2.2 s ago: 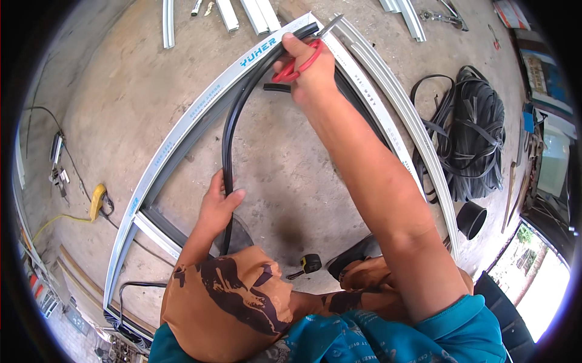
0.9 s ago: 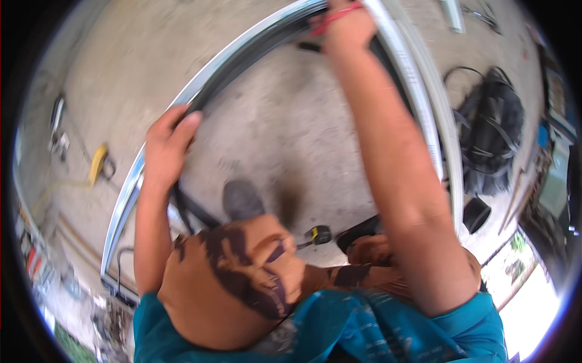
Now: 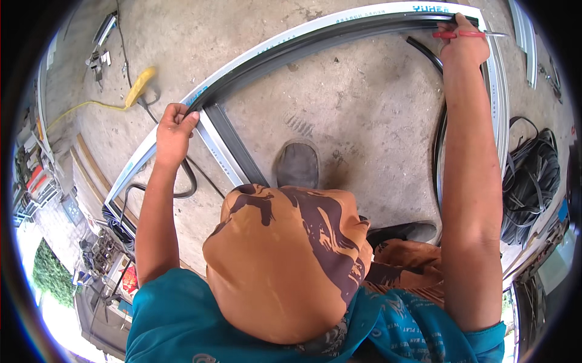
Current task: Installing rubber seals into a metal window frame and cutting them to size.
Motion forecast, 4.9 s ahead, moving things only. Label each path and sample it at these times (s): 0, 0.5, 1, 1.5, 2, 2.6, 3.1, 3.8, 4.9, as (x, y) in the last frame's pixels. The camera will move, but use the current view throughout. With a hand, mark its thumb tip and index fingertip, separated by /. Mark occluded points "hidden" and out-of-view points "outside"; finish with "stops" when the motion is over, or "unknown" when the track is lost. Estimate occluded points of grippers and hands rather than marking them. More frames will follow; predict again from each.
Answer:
red-handled scissors: (467, 34) (464, 33) (460, 34) (453, 32) (468, 35) (467, 32) (423, 122) (311, 133) (298, 133)
black rubber seal piece: (305, 45) (306, 46) (307, 40) (297, 40) (295, 48) (289, 45) (296, 43) (296, 25) (346, 3)
long black rubber seal supply strip: (136, 186) (138, 187) (141, 189) (145, 189) (148, 180) (143, 186) (143, 188) (158, 189) (148, 192)
left hand: (195, 113)/(190, 112) (192, 118)/(191, 113) (185, 121)/(183, 111) (185, 122)/(180, 111) (200, 112)/(194, 105) (192, 113)/(186, 107) (184, 142)/(186, 141) (238, 93)/(240, 93) (250, 100)/(245, 108)
right hand: (456, 17)/(457, 20) (455, 16)/(455, 19) (449, 13)/(456, 18) (454, 12)/(462, 16) (457, 18)/(457, 21) (463, 17)/(460, 19) (401, 122)/(402, 107) (296, 166)/(287, 113) (298, 146)/(295, 127)

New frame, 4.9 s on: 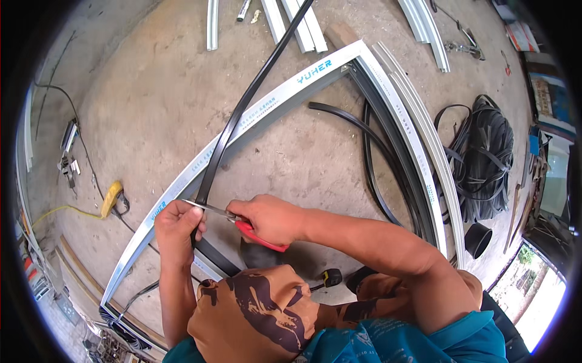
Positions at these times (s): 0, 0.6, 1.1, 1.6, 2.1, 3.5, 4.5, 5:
red-handled scissors: (241, 224) (239, 215) (245, 180) (352, 72) (369, 87) (345, 80) (341, 71) (328, 65)
black rubber seal piece: (253, 89) (248, 79) (284, 37) stops
black rubber seal piece: hidden hidden (139, 236) (186, 194) (257, 155) (278, 149) (248, 130) (252, 126)
long black rubber seal supply strip: (141, 292) (142, 295) (108, 301) (116, 300) (137, 292) hidden hidden hidden
left hand: (196, 209)/(195, 215) (194, 200)/(194, 206) (205, 108)/(196, 104) (249, 74)/(230, 51) (184, 255)/(178, 250) (175, 239)/(168, 231) (164, 223)/(173, 236) (170, 218)/(176, 231)
right hand: (244, 235)/(238, 220) (242, 224)/(236, 211) (187, 171)/(189, 146) (297, 46)/(283, 31) (363, 65)/(353, 60) (327, 78)/(341, 70) (326, 69)/(345, 65) (322, 73)/(345, 61)

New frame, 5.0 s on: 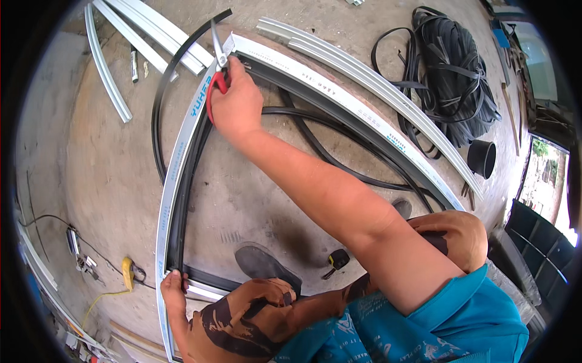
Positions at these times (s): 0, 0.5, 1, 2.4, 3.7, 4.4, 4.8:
red-handled scissors: (219, 76) (211, 105) (233, 70) (233, 66) (233, 93) (227, 89) (227, 94)
black rubber seal piece: (189, 168) (184, 179) (183, 195) (183, 198) (181, 193) (181, 200) (181, 204)
left hand: (175, 269)/(185, 277) (170, 271)/(178, 281) (175, 280)/(179, 281) (169, 277)/(173, 283) stops
right hand: (217, 88)/(235, 61) (211, 107)/(230, 68) (213, 84)/(241, 52) (214, 84)/(243, 49) (226, 74)/(232, 54) (213, 80)/(225, 62) (214, 80)/(224, 70)

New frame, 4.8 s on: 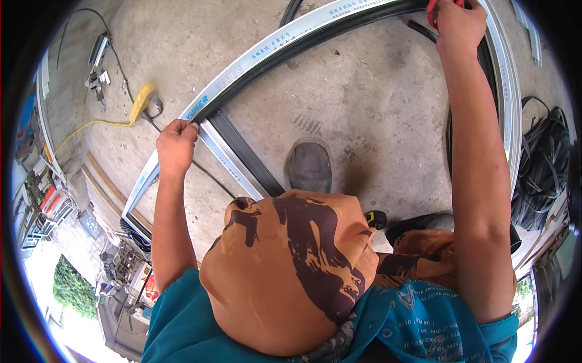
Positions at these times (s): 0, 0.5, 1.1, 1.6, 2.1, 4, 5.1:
red-handled scissors: (435, 9) (443, 3) (278, 147) (226, 150) (223, 153) (409, 44) (486, 139)
black rubber seal piece: (293, 9) (293, 9) (293, 9) (293, 9) (293, 9) (293, 9) (370, 37)
black rubber seal piece: (300, 47) (306, 44) (297, 50) (300, 53) (312, 50) (336, 38) (336, 38)
long black rubber seal supply strip: hidden hidden (101, 228) (101, 221) (110, 231) (110, 280) (110, 280)
left hand: (193, 125)/(193, 132) (195, 124)/(194, 133) (166, 134)/(174, 133) (171, 133)/(176, 135) (176, 133)/(178, 136) (103, 74)/(104, 54) (333, 70)/(327, 55)
right hand: outside outside (275, 176)/(268, 137) (217, 177)/(219, 141) (235, 166)/(228, 144) (404, 72)/(405, 34) (488, 151)/(489, 134)

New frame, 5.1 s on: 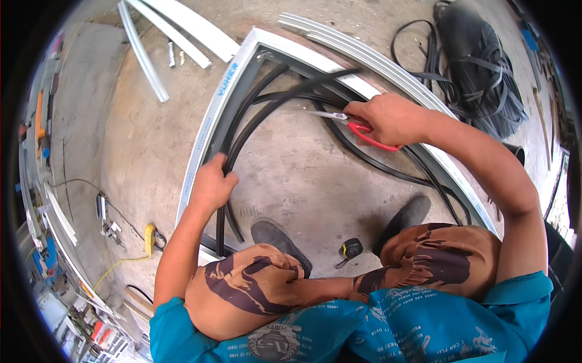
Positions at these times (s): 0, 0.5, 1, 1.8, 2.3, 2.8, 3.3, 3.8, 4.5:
red-handled scissors: (356, 125) (394, 64) (366, 127) (423, 85) (419, 115) (425, 113) (414, 116) (386, 122) (416, 107)
black rubber seal piece: (250, 125) (237, 154) (256, 169) (371, 139) (370, 124) (383, 126) (383, 132) (374, 151) (392, 134)
black rubber seal piece: (232, 132) (223, 157) (239, 172) (346, 110) (347, 136) (361, 133) (364, 143) (353, 143) (353, 126)
left hand: (229, 173)/(224, 164) (260, 91)/(251, 78) (309, 88)/(298, 75) (405, 110)/(396, 103) (403, 83)/(391, 74) (413, 84)/(402, 85) (413, 87)/(402, 82) (382, 66)/(380, 70) (407, 72)/(399, 68)
right hand: (365, 133)/(359, 118) (398, 75)/(393, 54) (361, 142)/(364, 116) (415, 101)/(403, 73) (413, 127)/(411, 92) (418, 136)/(416, 95) (413, 121)/(413, 103) (376, 132)/(391, 100) (407, 115)/(411, 88)

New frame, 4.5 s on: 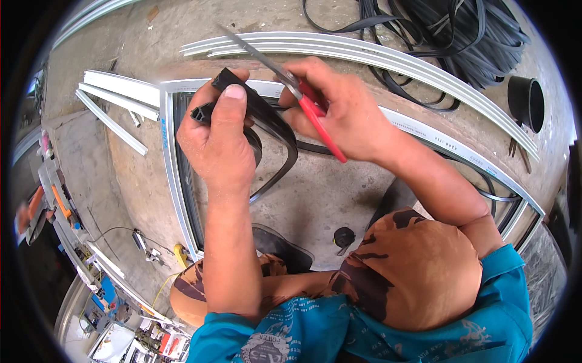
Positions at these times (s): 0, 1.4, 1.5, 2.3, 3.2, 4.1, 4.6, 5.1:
red-handled scissors: (302, 97) (313, 98) (314, 98) (292, 162) (272, 187) (323, 101) (328, 95) (326, 103)
black rubber seal piece: (289, 141) (294, 146) (295, 145) (166, 140) (285, 139) (315, 145) (303, 151) (308, 154)
black rubber seal piece: (255, 145) (258, 144) (259, 143) (167, 150) (268, 141) (299, 147) (291, 153) (297, 155)
left hand: (232, 85)/(239, 76) (240, 89)/(246, 117) (240, 88)/(248, 109) (43, 147)/(45, 141) (272, 107)/(287, 95) (267, 77)/(276, 65) (243, 75)/(259, 70) (256, 88)/(267, 73)
right hand: (292, 114)/(285, 77) (322, 104)/(298, 77) (318, 103)/(299, 81) (293, 188)/(275, 154) (299, 220)/(295, 214) (301, 133)/(299, 92) (315, 131)/(310, 72) (314, 134)/(313, 85)

